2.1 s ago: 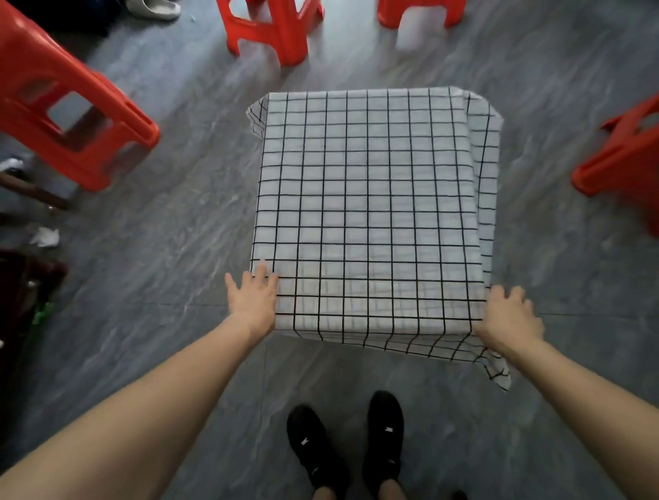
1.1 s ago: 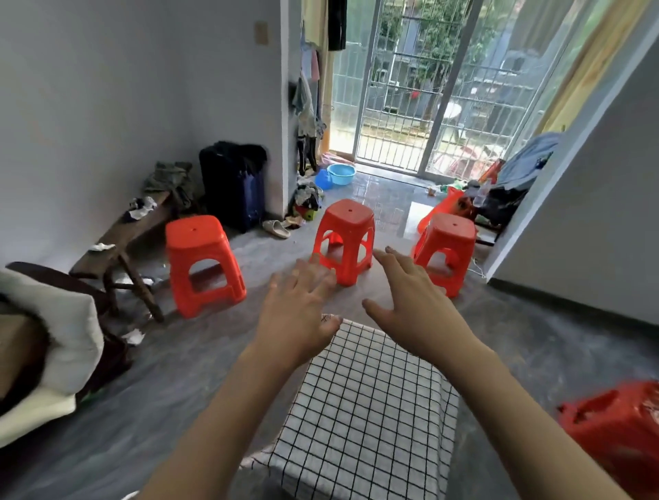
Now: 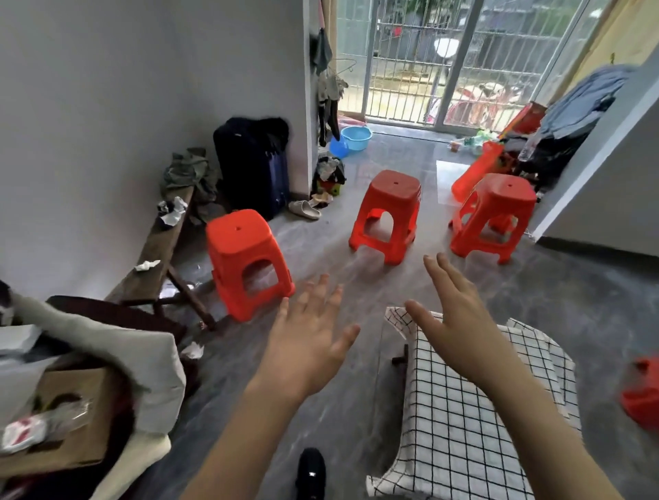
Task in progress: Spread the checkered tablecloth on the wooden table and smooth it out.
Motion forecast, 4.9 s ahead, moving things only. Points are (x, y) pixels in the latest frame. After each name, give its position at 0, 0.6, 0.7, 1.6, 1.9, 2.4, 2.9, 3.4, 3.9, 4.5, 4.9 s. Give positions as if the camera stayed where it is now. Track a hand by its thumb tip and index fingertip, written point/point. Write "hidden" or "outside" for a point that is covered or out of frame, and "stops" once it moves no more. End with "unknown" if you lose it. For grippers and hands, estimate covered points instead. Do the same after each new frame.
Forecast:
white checkered tablecloth: (479, 412) (479, 412) (479, 412) (479, 412) (479, 412) (479, 412) (479, 412) (486, 411) (483, 414) (480, 420) (473, 429)
left hand: (355, 319)/(339, 277) (344, 198)/(340, 165) (350, 197)/(346, 165) (401, 179)/(418, 167) (442, 204)/(465, 197) (445, 263)/(471, 268) (414, 311)/(419, 310) (418, 310)/(411, 306) (421, 306)/(432, 309) (466, 328)/(497, 345) (467, 340)/(495, 348)
right hand: (408, 303)/(425, 253) (356, 203)/(371, 176) (355, 201)/(369, 177) (427, 185)/(454, 181) (480, 206)/(510, 204) (474, 269)/(498, 274) (438, 319)/(459, 324) (424, 326)/(442, 327) (429, 325)/(447, 329) (431, 328)/(446, 326) (489, 359)/(514, 366)

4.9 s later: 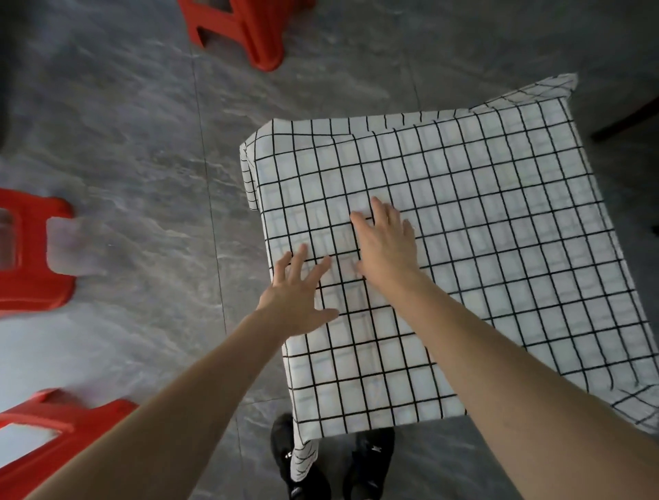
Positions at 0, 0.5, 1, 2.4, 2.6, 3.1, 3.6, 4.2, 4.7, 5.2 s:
white checkered tablecloth: (443, 260) (441, 258) (425, 243) (415, 233) (420, 244) (430, 247) (429, 258) (436, 264) (437, 255) (432, 264)
left hand: (336, 312)/(328, 252) (309, 246)/(319, 220) (250, 129)/(251, 131) (310, 124)/(315, 126) (314, 160)/(311, 160) (255, 133)/(261, 153) (399, 145)/(398, 128) (409, 153)/(397, 135) (406, 151)/(398, 134) (379, 167)/(403, 126)
right hand: (359, 262)/(356, 216) (358, 256)/(342, 189) (356, 255)/(336, 187) (322, 191)/(318, 139) (349, 170)/(340, 141) (451, 146)/(463, 108) (436, 147)/(424, 117) (551, 138)/(546, 104) (485, 170)/(489, 131) (633, 286)/(657, 261)

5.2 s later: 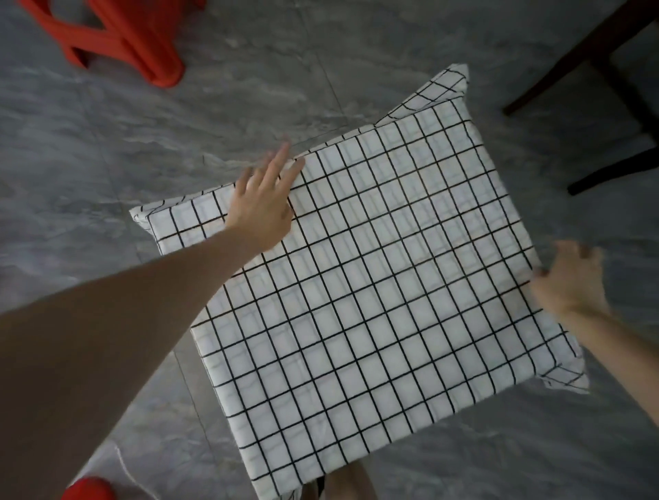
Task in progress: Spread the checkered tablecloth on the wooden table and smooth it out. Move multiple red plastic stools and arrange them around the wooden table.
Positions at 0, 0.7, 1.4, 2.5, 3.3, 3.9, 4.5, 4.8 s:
white checkered tablecloth: (360, 289) (364, 285) (338, 305) stops
left hand: (285, 204)/(299, 158) (272, 355)/(285, 325) (241, 322)/(221, 214) unknown
right hand: (540, 276)/(557, 248) (361, 362)/(351, 325) (489, 271)/(485, 139) unknown

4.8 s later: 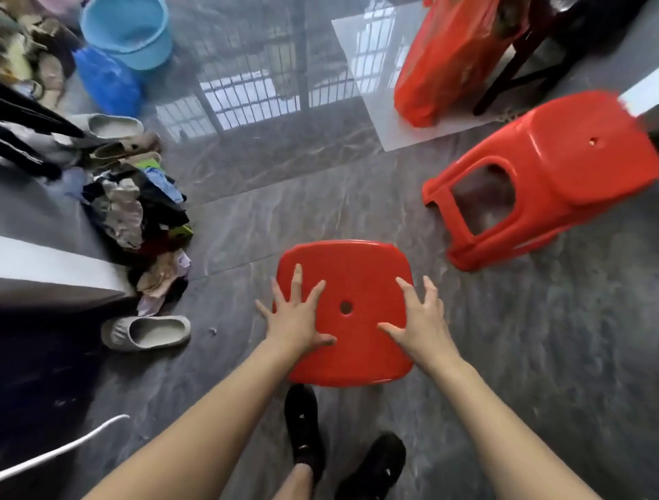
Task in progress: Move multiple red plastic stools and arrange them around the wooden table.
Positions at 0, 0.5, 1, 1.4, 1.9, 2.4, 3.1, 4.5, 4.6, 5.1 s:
plain red plastic stool: (345, 311) (338, 313) (334, 308) (347, 313) (434, 352) (529, 426) (521, 369) stops
left hand: (335, 344)/(324, 280) (329, 351)/(317, 285) (331, 349)/(318, 288) (338, 351)/(327, 295) (453, 377)/(469, 338) (615, 448)/(632, 439) (619, 492)/outside unknown
right hand: (378, 324)/(401, 277) (363, 331)/(389, 283) (363, 330)/(390, 282) (377, 340)/(405, 291) (490, 412)/(543, 385) outside outside unknown

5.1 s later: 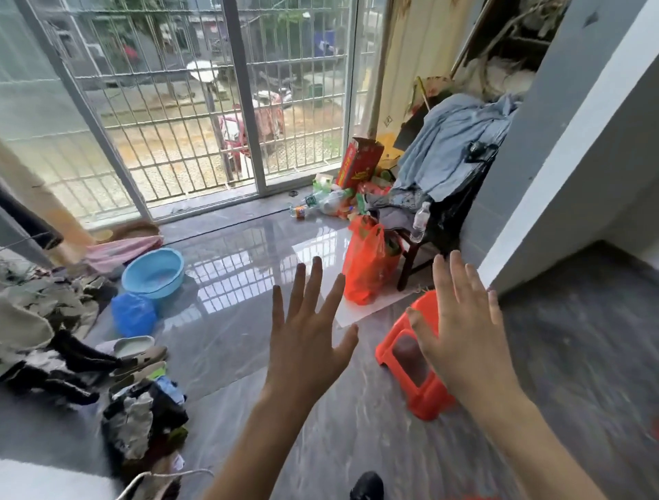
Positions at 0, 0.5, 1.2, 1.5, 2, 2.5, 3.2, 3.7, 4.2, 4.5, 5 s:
plain red plastic stool: (415, 356) (415, 356) (415, 356) (415, 356) (415, 356) (415, 356) (440, 345) (457, 340) (539, 322) (622, 321) outside
left hand: (355, 327)/(341, 275) (472, 255)/(470, 221) (493, 239)/(506, 218) (458, 237)/(472, 224) (436, 298)/(452, 290) (434, 320)/(448, 315) (438, 318)/(451, 300) (459, 312)/(468, 297) (539, 283)/(559, 269) (636, 277)/outside outside
right hand: (415, 310)/(441, 260) (519, 279)/(548, 250) (537, 252)/(560, 234) (513, 253)/(538, 235) (454, 310)/(474, 300) (454, 335)/(476, 330) (450, 338)/(484, 327) (471, 325)/(505, 324) (556, 308)/(605, 313) outside outside

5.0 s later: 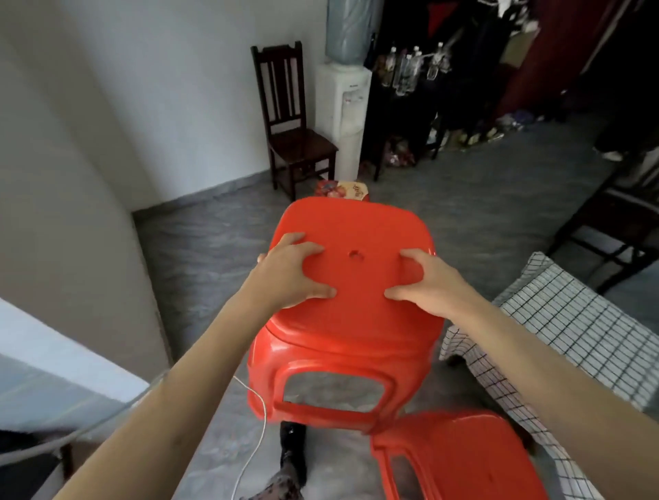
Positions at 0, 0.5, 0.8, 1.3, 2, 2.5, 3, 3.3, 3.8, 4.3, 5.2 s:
plain red plastic stool: (348, 304) (358, 259) (385, 247) (428, 243) (441, 248) (432, 271) (441, 273) (439, 269) (448, 270) stops
left hand: (335, 294)/(323, 246) (349, 210)/(348, 184) (380, 194)/(383, 172) (438, 185)/(441, 164) (446, 186)/(445, 175) (437, 218)/(437, 213) (451, 222)/(451, 220) (441, 225)/(444, 222) (400, 211)/(401, 210) (346, 208)/(343, 205) (331, 201)/(324, 195)
right hand: (381, 291)/(397, 248) (385, 219)/(406, 197) (416, 206)/(436, 187) (468, 203)/(487, 192) (467, 204)/(486, 200) (452, 233)/(466, 234) (448, 244)/(462, 246) (445, 246)/(457, 244) (413, 222)/(419, 215) (369, 212)/(368, 205) (350, 201)/(358, 191)

